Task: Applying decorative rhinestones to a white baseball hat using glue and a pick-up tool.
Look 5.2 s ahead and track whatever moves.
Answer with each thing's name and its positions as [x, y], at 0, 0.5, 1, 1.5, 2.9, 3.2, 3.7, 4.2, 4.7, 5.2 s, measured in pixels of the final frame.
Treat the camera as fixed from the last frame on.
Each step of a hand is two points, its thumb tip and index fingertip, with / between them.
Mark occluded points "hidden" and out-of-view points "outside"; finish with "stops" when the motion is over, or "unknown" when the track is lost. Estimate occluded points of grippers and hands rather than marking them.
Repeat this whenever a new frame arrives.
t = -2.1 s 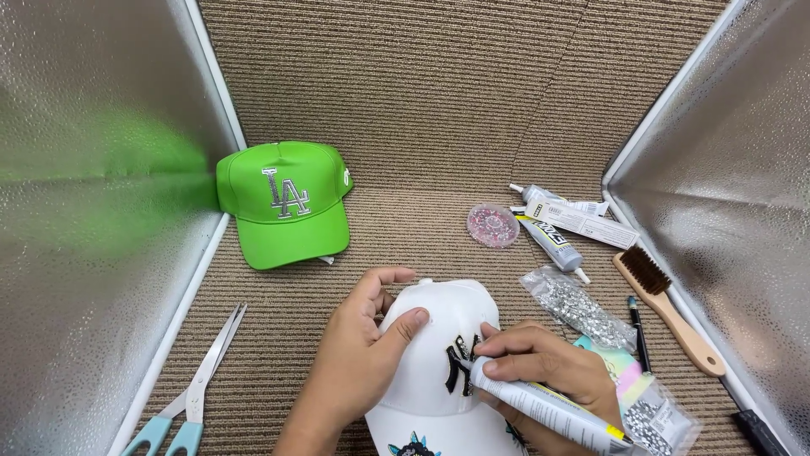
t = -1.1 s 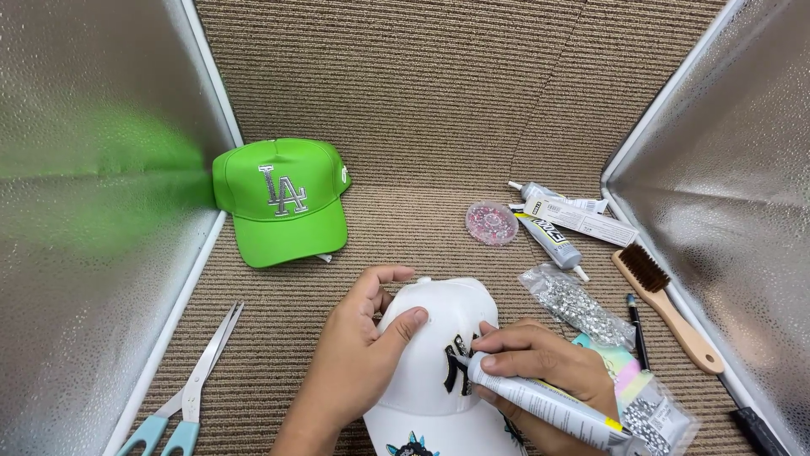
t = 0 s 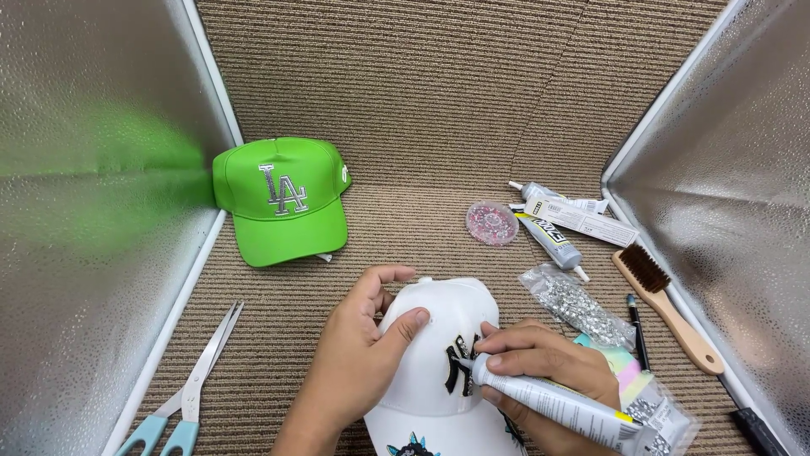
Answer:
right hand: [481, 399]/[488, 374] [484, 390]/[494, 365] [480, 380]/[490, 352] [475, 381]/[490, 354] [479, 384]/[491, 359] [480, 384]/[491, 362] [478, 383]/[491, 357] [475, 384]/[488, 357] [480, 385]/[493, 363] [483, 386]/[492, 367]

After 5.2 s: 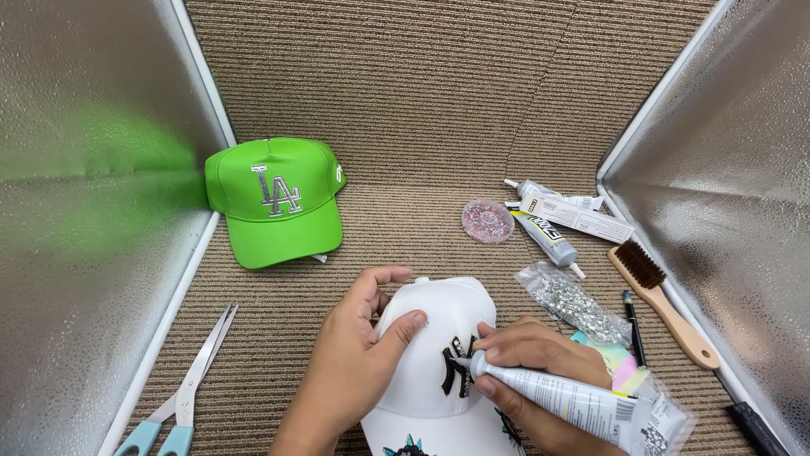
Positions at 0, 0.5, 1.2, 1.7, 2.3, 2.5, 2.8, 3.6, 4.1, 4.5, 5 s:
white NY baseball cap: [437, 374] [438, 373] [401, 363] [392, 370] stops
E7000 glue tube: [554, 395] [740, 295] [502, 323] [495, 326] stops
round clear tub of red and silver rhinestones: [487, 222] [487, 222] [487, 222] [487, 222] [529, 299] outside outside outside outside outside outside
round clear plastic lid: [487, 219] [487, 219] [487, 219] [487, 219] [527, 295] outside [538, 454] outside outside outside outside
left hand: [414, 323]/[411, 277] [404, 313]/[400, 276] [334, 292]/[329, 263] [311, 281]/[308, 264] [324, 274]/[301, 253] [402, 303]/[360, 262] [580, 434]/[605, 405] outside outside/[536, 415] outside/[554, 452] outside/[562, 439]
right hand: [478, 389]/[487, 369] [724, 262]/[701, 258] [517, 353]/[535, 339] [546, 237]/[549, 219] [580, 358]/[557, 289] outside/[582, 430] outside/[585, 420] outside outside outside outside

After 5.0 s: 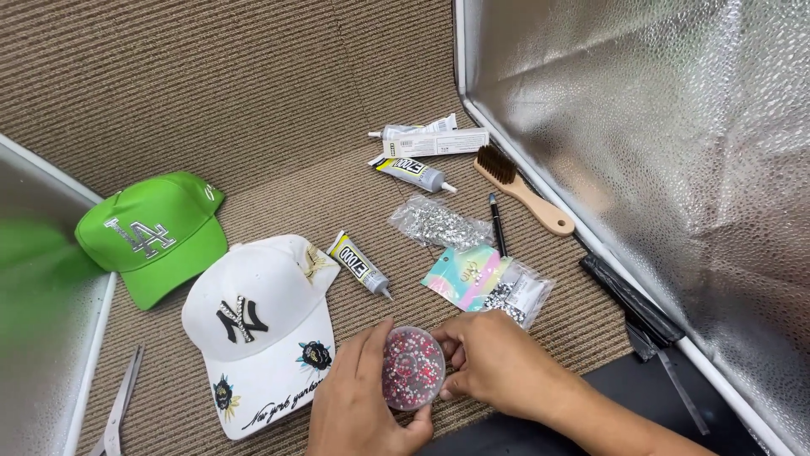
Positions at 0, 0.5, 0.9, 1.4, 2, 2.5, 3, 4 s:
round clear tub of red and silver rhinestones: [411, 369] [425, 362] [426, 371] [421, 377] [420, 360] [427, 355] [431, 352] [443, 350]
round clear plastic lid: [411, 366] [425, 359] [426, 368] [421, 374] [418, 358] [426, 348] [429, 345] [445, 342]
left hand: [424, 411]/[387, 328] [434, 405]/[405, 335] [435, 414]/[408, 339] [434, 417]/[393, 323] [423, 421]/[411, 312] [407, 406]/[423, 325] [430, 401]/[405, 334] [412, 382]/[411, 307]
right hand: [451, 398]/[435, 351] [440, 385]/[440, 353] [451, 419]/[434, 356] [450, 421]/[433, 348] [447, 305]/[393, 338] [471, 282]/[396, 329] [461, 279]/[406, 322] [465, 284]/[438, 297]

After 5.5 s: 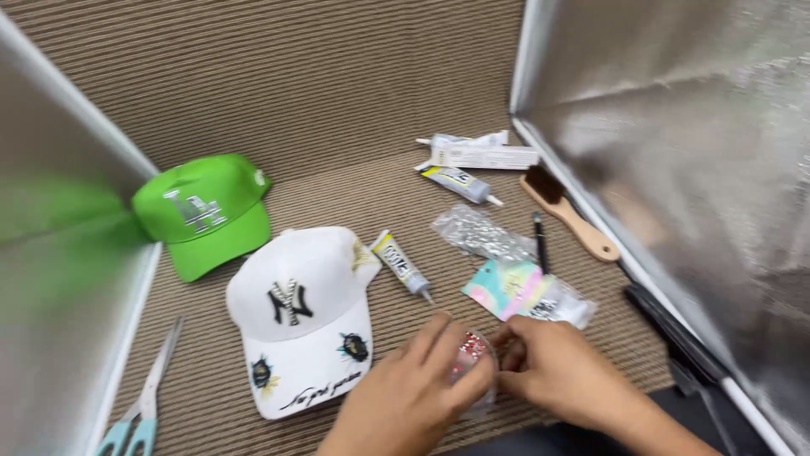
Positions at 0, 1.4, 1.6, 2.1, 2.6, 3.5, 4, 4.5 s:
round clear tub of red and silver rhinestones: [471, 364] [478, 336] stops
round clear plastic lid: [473, 374] [442, 278] [445, 279] [426, 274] [432, 279] [436, 275] [437, 275] [444, 276]
black rhinestone pick-up pen: [540, 243] [540, 243] [549, 239] [553, 235] [567, 251] [553, 274] [556, 278] [586, 289]
left hand: [452, 377]/[479, 353] [437, 300]/[442, 286] [451, 327]/[452, 306] [454, 330]/[460, 317] [454, 335]/[459, 325] [455, 331]/[446, 332] [450, 326]/[445, 325] [442, 319]/[447, 312]
right hand: [504, 381]/[492, 351] [554, 270]/[550, 266] [563, 275]/[560, 268] [574, 269]/[569, 261] [571, 290]/[550, 246] [582, 294]/[543, 255] [572, 295]/[544, 254] [606, 264]/[554, 250]

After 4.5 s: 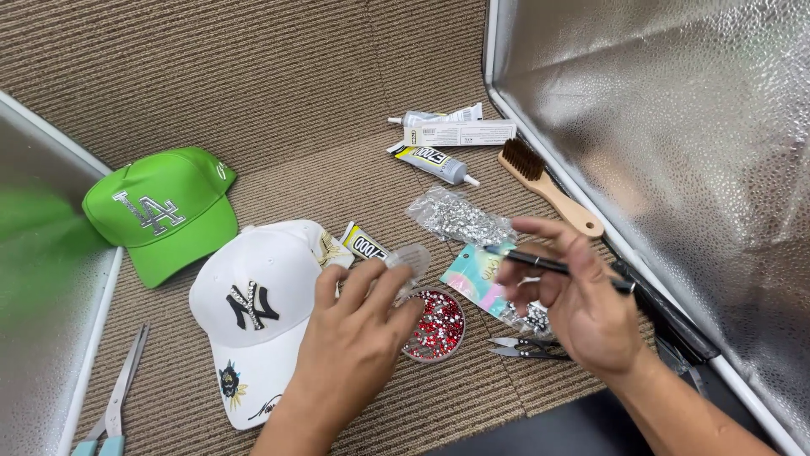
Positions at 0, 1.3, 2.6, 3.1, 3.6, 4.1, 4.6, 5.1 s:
round clear tub of red and silver rhinestones: [433, 324] [411, 317] [345, 312] stops
black rhinestone pick-up pen: [559, 267] [453, 289] [367, 238] [298, 233] [289, 241] [290, 247] stops
left hand: [404, 311]/[408, 303] [442, 364]/[389, 270] [116, 261]/[143, 239] [168, 253]/[188, 256] [157, 254]/[189, 264] stops
right hand: [569, 243]/[516, 231] [428, 312]/[431, 318] [355, 239]/[355, 244] [284, 236]/[286, 238] [270, 254]/[270, 251] [267, 261]/[267, 258] [262, 264]/[263, 262] [262, 266]/[262, 263]

